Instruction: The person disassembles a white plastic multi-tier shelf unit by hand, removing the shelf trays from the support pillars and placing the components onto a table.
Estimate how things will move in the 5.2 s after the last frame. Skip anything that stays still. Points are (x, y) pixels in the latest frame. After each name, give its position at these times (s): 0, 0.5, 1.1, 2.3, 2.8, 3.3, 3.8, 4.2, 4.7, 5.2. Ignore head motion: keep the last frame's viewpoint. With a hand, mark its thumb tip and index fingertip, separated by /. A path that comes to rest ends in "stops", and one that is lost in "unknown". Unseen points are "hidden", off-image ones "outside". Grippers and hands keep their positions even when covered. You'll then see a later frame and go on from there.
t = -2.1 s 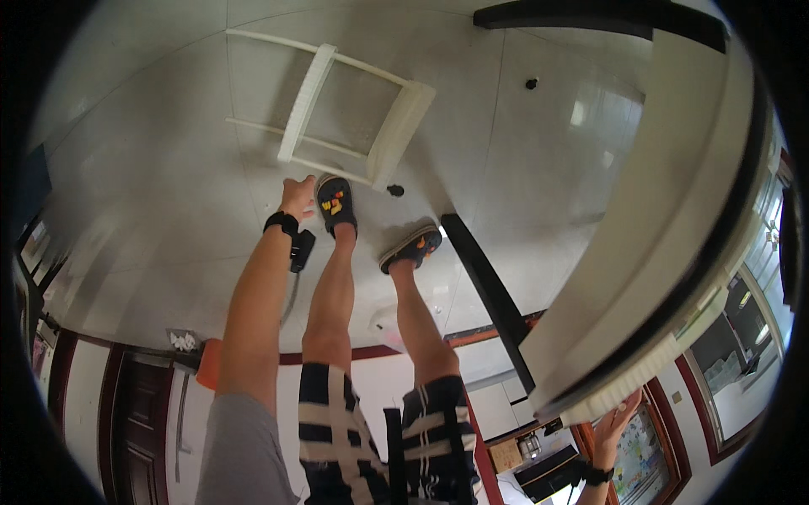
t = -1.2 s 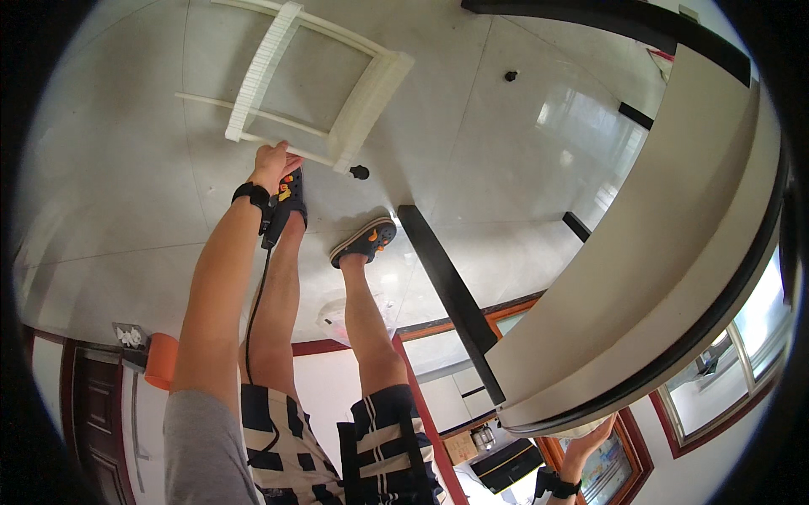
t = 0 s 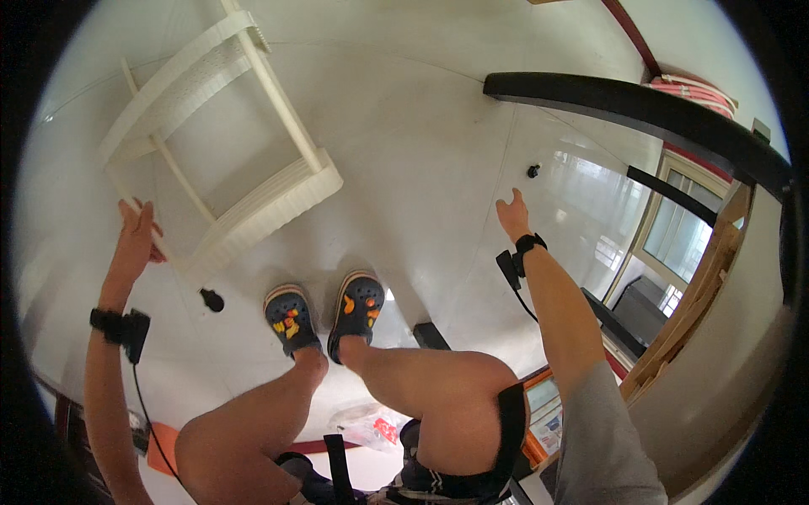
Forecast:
white perforated base tray with casters and pillars: (259, 225) (282, 192) (263, 209) hidden hidden hidden hidden hidden hidden hidden
white perforated shelf tray: (180, 83) (241, 24) (241, 33) hidden hidden hidden hidden hidden hidden hidden
black caster wheel: (532, 170) (532, 170) (481, 187) outside outside outside outside stops
white plastic pillar: (129, 78) outside hidden hidden hidden hidden hidden hidden hidden hidden
left hand: (151, 202)/(150, 208) (157, 135)/(154, 121) (164, 132)/(161, 112) unknown
right hand: (501, 202)/(517, 189) (502, 180)/(524, 171) (470, 189)/(500, 193) outside outside/(617, 498) outside unknown

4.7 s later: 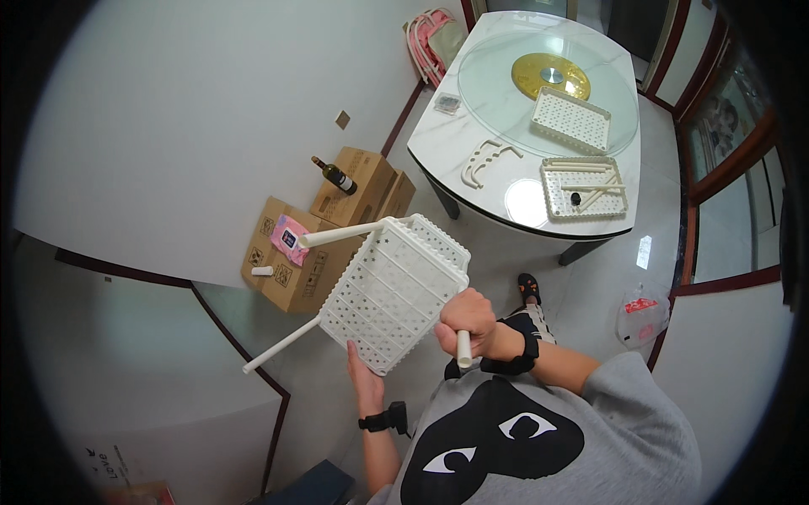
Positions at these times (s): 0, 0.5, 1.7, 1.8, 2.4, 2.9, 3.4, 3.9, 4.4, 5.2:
white perforated base tray with casters and pillars: (427, 252) (298, 325) (347, 278) (351, 274) (377, 269) (401, 287) (405, 295) (401, 304) (374, 300) (355, 346)
white perforated shelf tray: (389, 297) (369, 298) (440, 288) (443, 288) (459, 297) (474, 308) (466, 315) (454, 326) (453, 314) (474, 295)
white plastic pillar: (281, 345) (402, 267) (497, 274) (499, 274) (519, 287) (518, 290) (560, 209) (588, 192) (590, 183) hidden
white plastic pillar: (341, 234) (413, 213) (494, 258) (497, 258) (508, 278) (521, 285) (534, 293) (525, 293) (504, 274) hidden
white plastic pillar: (464, 343) (447, 270) (477, 311) (478, 310) (472, 324) hidden hidden hidden hidden hidden
left hand: (348, 342)/(356, 331) (365, 332)/(360, 331) (443, 319)/(428, 326) (446, 317)/(430, 325) (459, 323)/(444, 324) (465, 333)/(450, 335) (448, 336)/(435, 341) (431, 347)/(420, 351) (446, 351)/(431, 356) (485, 366)/(482, 358)
right hand: (439, 322)/(458, 328) (530, 247)/(522, 242) (512, 282)/(529, 290) (515, 282)/(533, 286) (528, 286)/(555, 295) (532, 295)/(554, 304) (584, 218)/(584, 215) (604, 197)/(605, 183) (519, 273)/(513, 266) (471, 231)/(487, 238)

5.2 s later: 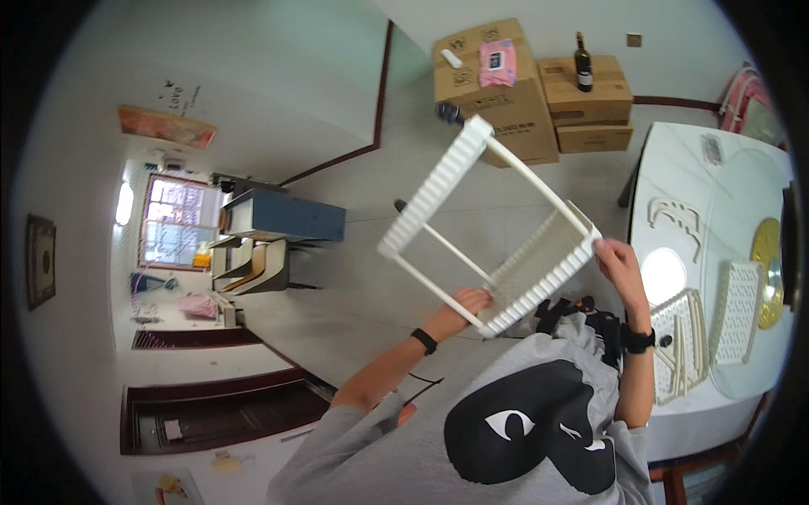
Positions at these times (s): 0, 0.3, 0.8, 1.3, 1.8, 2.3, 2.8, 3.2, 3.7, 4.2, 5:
white perforated base tray with casters and pillars: (436, 187) (443, 200) (480, 191) (466, 212) (452, 232) (443, 252) (448, 246) (448, 250) (446, 253) (456, 254) (465, 262)
white perforated shelf tray: (541, 271) (539, 279) (588, 251) (585, 257) (581, 252) (558, 248) (563, 255) (560, 253) (553, 250) (555, 256) (530, 280)
white plastic pillar: hidden hidden hidden (594, 331) (644, 328) hidden hidden hidden hidden hidden (686, 363)
white plastic pillar: hidden hidden (665, 237) (655, 246) (644, 222) (618, 202) (625, 219) (619, 215) (608, 208) (617, 218) (578, 238)
left hand: (481, 310)/(488, 303) (486, 319)/(499, 311) (402, 245)/(403, 224) (562, 315)/(555, 281) (574, 312)/(557, 290) (561, 297)/(547, 274) (560, 307)/(552, 279) (556, 305)/(549, 278) (550, 296)/(543, 274) (550, 303)/(543, 283) (512, 320)/(506, 306)
right hand: (597, 244)/(598, 264) (582, 259)/(592, 275) (585, 293)/(602, 301) (575, 310)/(591, 315) (588, 306)/(607, 311) (690, 313)/(692, 308) (682, 355)/(684, 353) (676, 353)/(677, 352) (683, 351)/(689, 346) (642, 309)/(647, 292) (580, 210)/(550, 222)

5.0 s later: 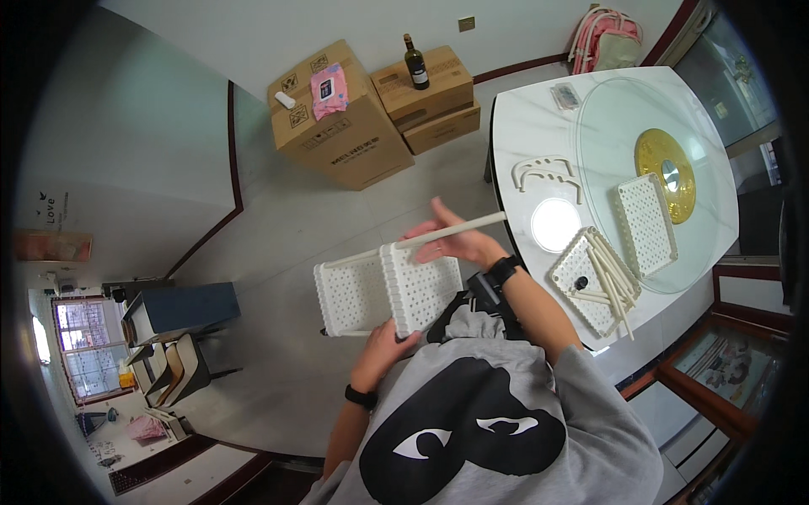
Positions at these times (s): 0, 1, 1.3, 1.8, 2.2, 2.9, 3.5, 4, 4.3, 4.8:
white perforated base tray with casters and pillars: (351, 295) (363, 228) (381, 208) (358, 307) (370, 305) (381, 166) (349, 192) (356, 213) (356, 185) (367, 181)
white perforated shelf tray: (421, 288) (449, 257) (466, 253) (388, 247) (377, 234) (474, 228) (488, 241) (483, 248) (498, 251) (501, 229)
white plastic pillar: (453, 230) (476, 292) (478, 304) (619, 292) stops
left hand: (420, 331)/(409, 320) (437, 296)/(431, 255) (441, 288)/(446, 259) (356, 257)/(345, 245) (341, 266)/(325, 252) (437, 324)/(435, 299) (438, 318)/(415, 268) (428, 347)/(410, 329) (433, 366)/(419, 345) (432, 343)/(422, 327)
right hand: (443, 204)/(419, 227) (496, 308)/(504, 310) (493, 316)/(496, 319) (613, 285)/(618, 274) (576, 285)/(591, 265) (544, 146)/(504, 152) (440, 312)/(463, 284) (430, 353)/(444, 320) (443, 365)/(447, 336) (440, 349)/(461, 321)

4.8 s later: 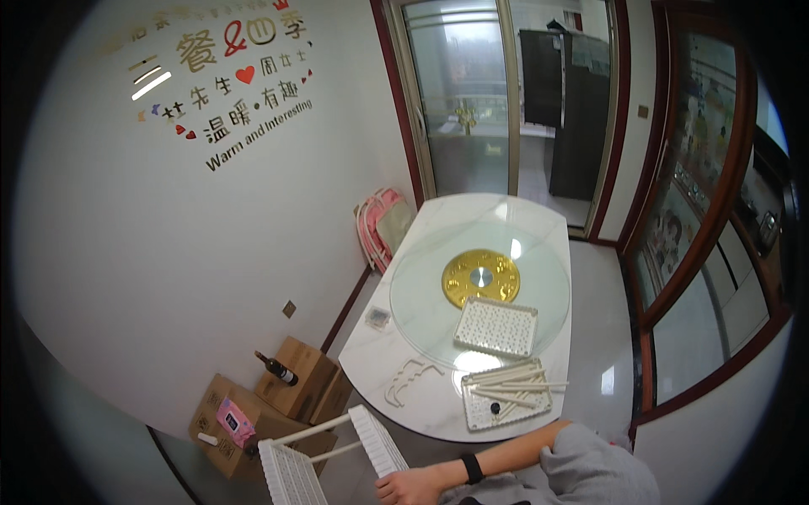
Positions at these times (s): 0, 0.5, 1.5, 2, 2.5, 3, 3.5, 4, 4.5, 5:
white perforated base tray with casters and pillars: (291, 476) (263, 482) (293, 476) (303, 489) (288, 494) outside (280, 490) outside outside (323, 504)
white perforated shelf tray: (380, 451) (348, 471) outside outside outside outside outside outside outside outside
right hand: outside outside (406, 496)/(402, 500) (415, 472)/(408, 481) (389, 445)/(385, 457) outside outside (434, 449)/(437, 463) outside outside

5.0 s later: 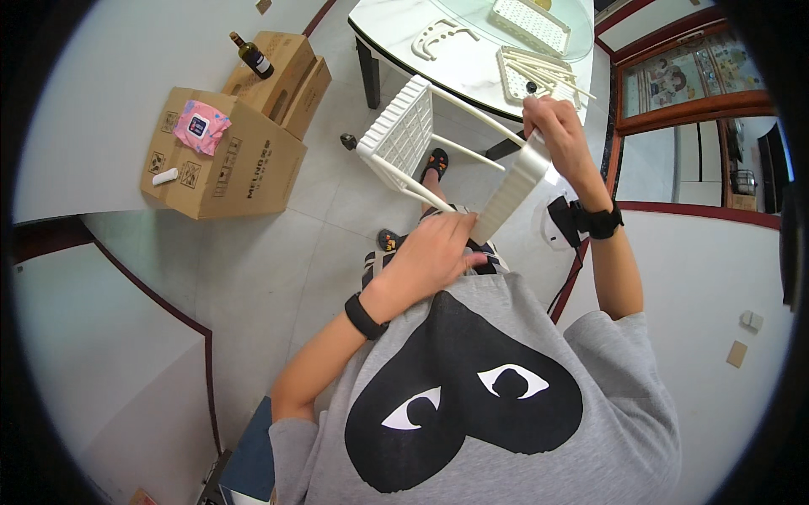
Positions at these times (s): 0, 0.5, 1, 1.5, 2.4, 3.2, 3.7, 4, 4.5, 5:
white perforated base tray with casters and pillars: (398, 133) (348, 162) (344, 167) (398, 104) (377, 95) (437, 138) (562, 207) (579, 211) (633, 182) (618, 145)
white perforated shelf tray: (512, 196) (518, 198) (487, 210) (496, 153) (569, 2) (536, 20) stops
left hand: (476, 255)/(475, 222) (474, 281)/(447, 262) (456, 285)/(438, 268) (470, 201)/(441, 185) (340, 78)/(326, 110) (396, 184)/(382, 205) (449, 330)/(414, 328) (557, 282)/(549, 270) (598, 240)/(578, 250) (617, 219)/(596, 236)
right hand: (526, 103)/(531, 134) (534, 120)/(538, 150) (511, 121)/(494, 160) (516, 107)/(506, 101) (538, 5)/outside (487, 208)/(456, 183) (560, 222)/(559, 219) (558, 270)/(560, 248) (628, 227)/(646, 187) (608, 176)/(630, 150)

